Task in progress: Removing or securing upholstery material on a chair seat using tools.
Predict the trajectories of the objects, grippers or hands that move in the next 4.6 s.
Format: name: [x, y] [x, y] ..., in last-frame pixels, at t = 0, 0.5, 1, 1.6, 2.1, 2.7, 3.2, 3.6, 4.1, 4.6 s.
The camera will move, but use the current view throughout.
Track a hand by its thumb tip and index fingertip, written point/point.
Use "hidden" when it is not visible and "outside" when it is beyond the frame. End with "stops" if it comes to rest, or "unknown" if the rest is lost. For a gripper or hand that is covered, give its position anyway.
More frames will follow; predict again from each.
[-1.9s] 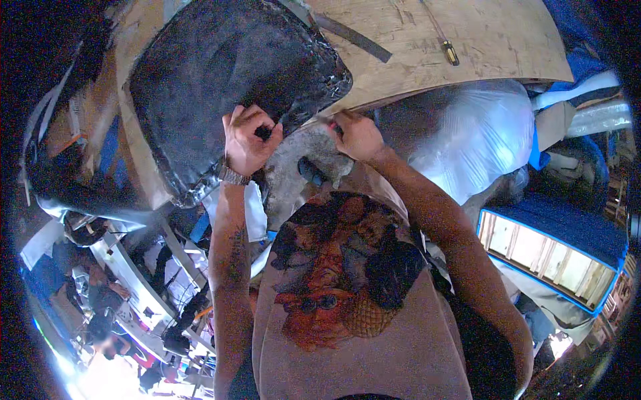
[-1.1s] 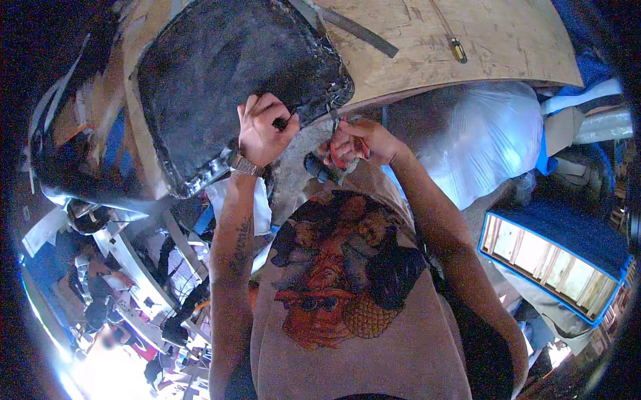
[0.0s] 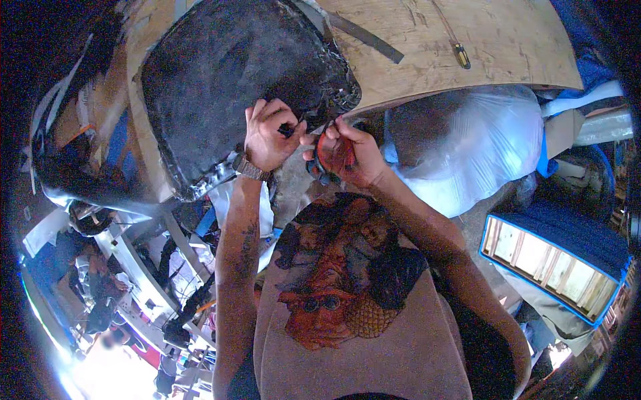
red-handled pliers: [332, 138] [324, 133] [335, 126] [355, 157] [353, 146] [354, 176] [353, 152] [347, 141] [335, 163] [334, 154]
left hand: [301, 123]/[292, 127] [300, 132]/[291, 130] [298, 130]/[288, 133] [307, 128]/[293, 134] [300, 136]/[289, 142] [302, 135]/[289, 140] [303, 135]/[290, 140] [302, 135]/[289, 141] [302, 133]/[289, 137] [302, 132]/[289, 135]
right hand: [341, 116]/[334, 137] [338, 114]/[327, 130] [326, 127]/[337, 123] [352, 149]/[351, 165] [336, 149]/[346, 157] [343, 180]/[353, 180] [352, 134]/[346, 164] [330, 146]/[339, 153] [336, 156]/[333, 172] [325, 137]/[328, 151]

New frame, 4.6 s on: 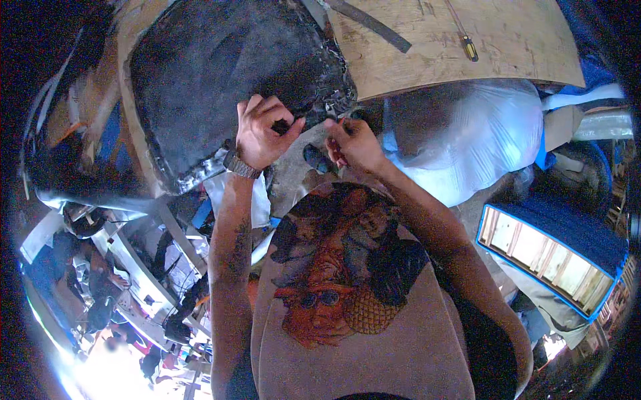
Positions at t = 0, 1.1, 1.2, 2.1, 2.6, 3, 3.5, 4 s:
black upholstered chair seat: [230, 72] [228, 84] [228, 86] [221, 79] [223, 75] stops
red-handled pliers: [334, 144] [366, 139] [364, 138] [356, 129] [352, 124] [352, 131] [352, 133] [362, 114]
left hand: [301, 121]/[287, 125] [323, 146]/[321, 139] [323, 146]/[322, 140] [304, 134]/[302, 132] [300, 136]/[298, 134] [327, 137]/[317, 131] [320, 139]/[309, 140] [321, 143]/[311, 143]
right hand: [324, 126]/[327, 140] [362, 148]/[362, 142] [362, 148]/[363, 139] [344, 133]/[356, 133] [341, 128]/[351, 128] [345, 137]/[348, 127] [350, 138]/[347, 147] [358, 107]/[355, 122]

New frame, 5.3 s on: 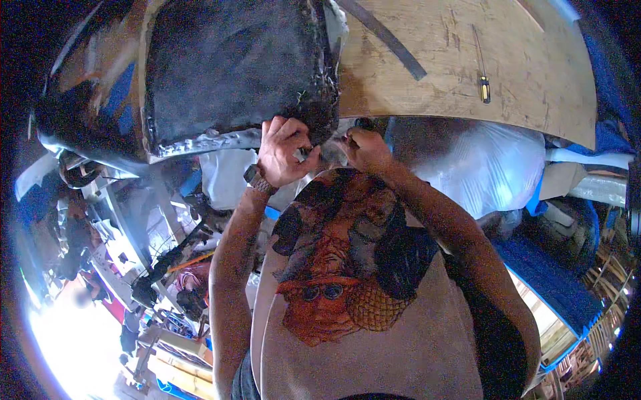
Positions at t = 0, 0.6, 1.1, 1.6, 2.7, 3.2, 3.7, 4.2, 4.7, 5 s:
black upholstered chair seat: [238, 66] [236, 65] [235, 66] [232, 68] [231, 84] [229, 87] [228, 86] [228, 85] [237, 88] [237, 88]
red-handled pliers: [348, 142] [345, 153] [346, 154] [344, 152] [341, 152] [339, 153] [349, 164] [324, 131] [349, 141] [379, 72]
left hand: [315, 149]/[305, 148] [315, 153]/[306, 150] [316, 151]/[307, 150] [316, 152]/[309, 148] [307, 169]/[299, 164] [307, 167]/[296, 164] [305, 169]/[296, 164] [315, 182]/[312, 166] [333, 172]/[322, 158] [333, 156]/[321, 152]
right hand: [339, 142]/[347, 141] [340, 152]/[340, 165] [344, 144]/[343, 166] [346, 138]/[348, 160] [338, 152]/[342, 165] [331, 152]/[341, 165] [340, 163]/[344, 153] [316, 137]/[331, 149] [347, 149]/[357, 155] [372, 85]/[383, 81]

